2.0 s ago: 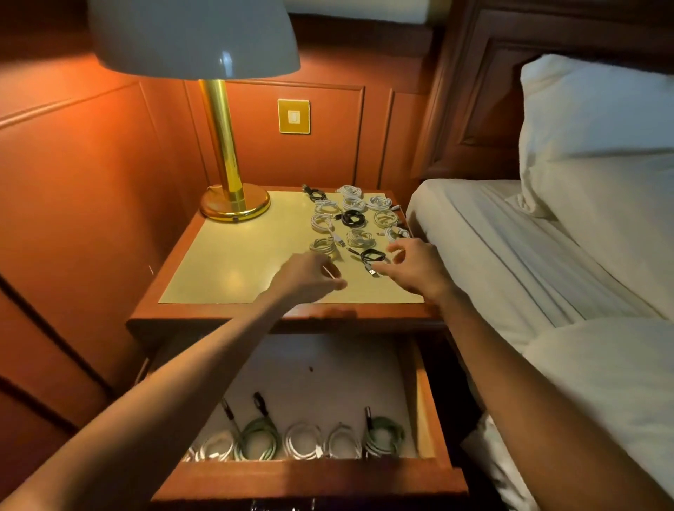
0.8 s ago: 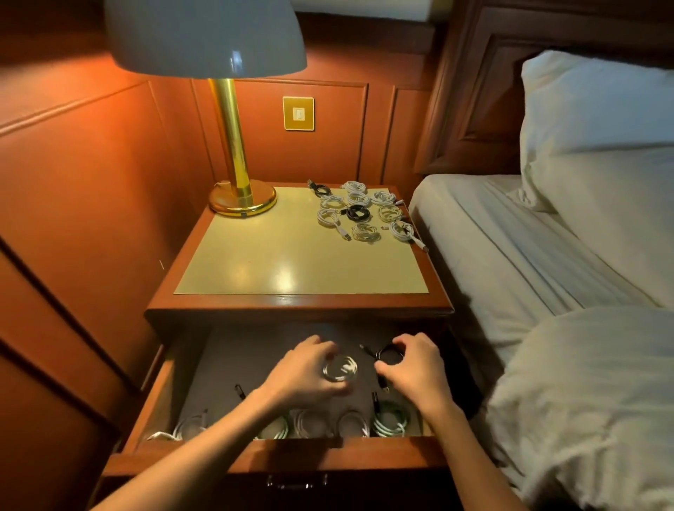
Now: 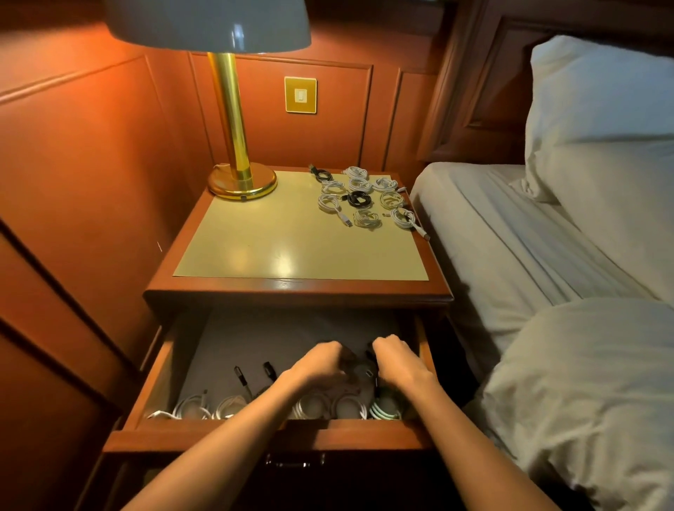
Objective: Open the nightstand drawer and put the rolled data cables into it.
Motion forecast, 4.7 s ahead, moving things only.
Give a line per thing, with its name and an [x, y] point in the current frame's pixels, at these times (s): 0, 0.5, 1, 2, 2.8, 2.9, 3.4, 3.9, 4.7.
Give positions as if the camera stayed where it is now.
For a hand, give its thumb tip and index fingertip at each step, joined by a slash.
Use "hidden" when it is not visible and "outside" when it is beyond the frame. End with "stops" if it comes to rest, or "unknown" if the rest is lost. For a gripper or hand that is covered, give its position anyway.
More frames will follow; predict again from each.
coiled black cable: [375, 358] [395, 369] stops
coiled off-white cable: [349, 369] [370, 377] stops
coiled beige cable: [365, 219] [365, 219] [354, 247] [325, 321] [307, 371] [307, 371] [307, 371] [307, 371] hidden
coiled white cable: [404, 218] [404, 218] [404, 215] [371, 309] [341, 370] stops
coiled white USB cable: [330, 203] [330, 203] [330, 203] [330, 203] [330, 203] [330, 203] [335, 201] [317, 219] [250, 360]
coiled beige cable: [391, 200] [391, 200] [391, 200] [391, 200] [391, 200] [391, 200] [390, 198] [378, 226] [276, 364]
left hand: [350, 376]/[353, 364] [371, 304]/[369, 304] [376, 214]/[372, 212] [316, 340]/[314, 338] [334, 323]/[327, 326] [334, 261]/[331, 262] [332, 204]/[331, 199] [313, 224]/[311, 217] [236, 355]/[243, 350]
right hand: [393, 363]/[383, 361] [401, 299]/[390, 293] [394, 221]/[418, 208] [355, 326]/[380, 304] [348, 315]/[348, 306] [364, 256]/[365, 250] [380, 206]/[400, 194] [362, 232]/[387, 222] [278, 377]/[288, 361]

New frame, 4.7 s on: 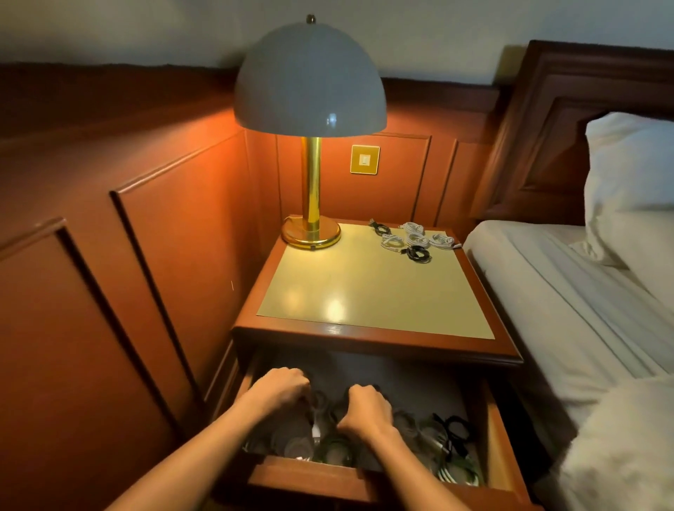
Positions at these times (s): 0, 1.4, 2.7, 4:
coiled white cable: [393, 242] [395, 241] [277, 387] [274, 407]
coiled black cable: [418, 254] [413, 253] [310, 394] [285, 381]
left hand: [305, 397]/[309, 392] [387, 246]/[389, 238] [278, 396]/[273, 387] [338, 288]/[334, 289]
right hand: [344, 424]/[352, 409] [405, 256]/[426, 253] [296, 415]/[315, 393] [379, 299]/[377, 298]

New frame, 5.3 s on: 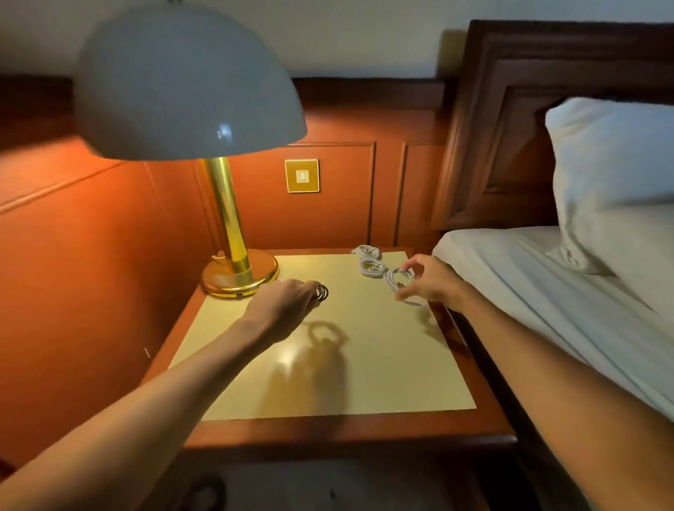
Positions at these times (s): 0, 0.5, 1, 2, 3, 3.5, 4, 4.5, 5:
wooden nightstand drawer: [326, 487] [326, 487] [326, 487] [326, 487] [326, 487] [326, 487] [326, 487] [326, 487] outside
small coiled dark cable: [319, 293] [258, 484] [251, 489] [248, 495] [248, 495] [248, 495] [248, 495] [248, 495] hidden
coiled white cable: [400, 279] [334, 483] [302, 477] [292, 490] [292, 490] [292, 490] hidden hidden hidden
coiled white cable: [372, 269] [372, 269] [372, 269] [372, 269] [387, 281] [387, 488] [383, 499] [382, 505] hidden
coiled white cable: [366, 253] [366, 253] [366, 253] [366, 253] [355, 261] [338, 452] [339, 505] [339, 506] hidden
left hand: [317, 295]/[307, 292] outside outside/[247, 491] [331, 275]/[331, 265] [352, 265]/[349, 257] [322, 479]/[326, 457] outside/[340, 496] outside/[318, 499] outside
right hand: [394, 301]/[400, 272] outside/[340, 467] outside/[297, 499] [349, 283]/[379, 266] [370, 285]/[394, 289] outside/[395, 488] outside/[408, 504] outside outside

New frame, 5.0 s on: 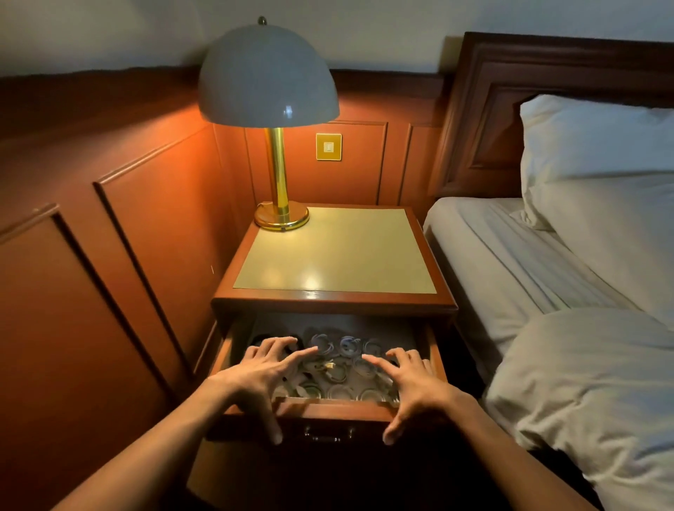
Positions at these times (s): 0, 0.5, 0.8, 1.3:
wooden nightstand drawer: [330, 381] [334, 365] [334, 351] [334, 336]
left hand: [282, 438]/[317, 347] [287, 400]/[300, 306] [294, 358]/[301, 280] [288, 338]/[289, 290]
right hand: [383, 439]/[364, 353] [393, 396]/[382, 314] [386, 356]/[388, 286] [401, 322]/[389, 286]

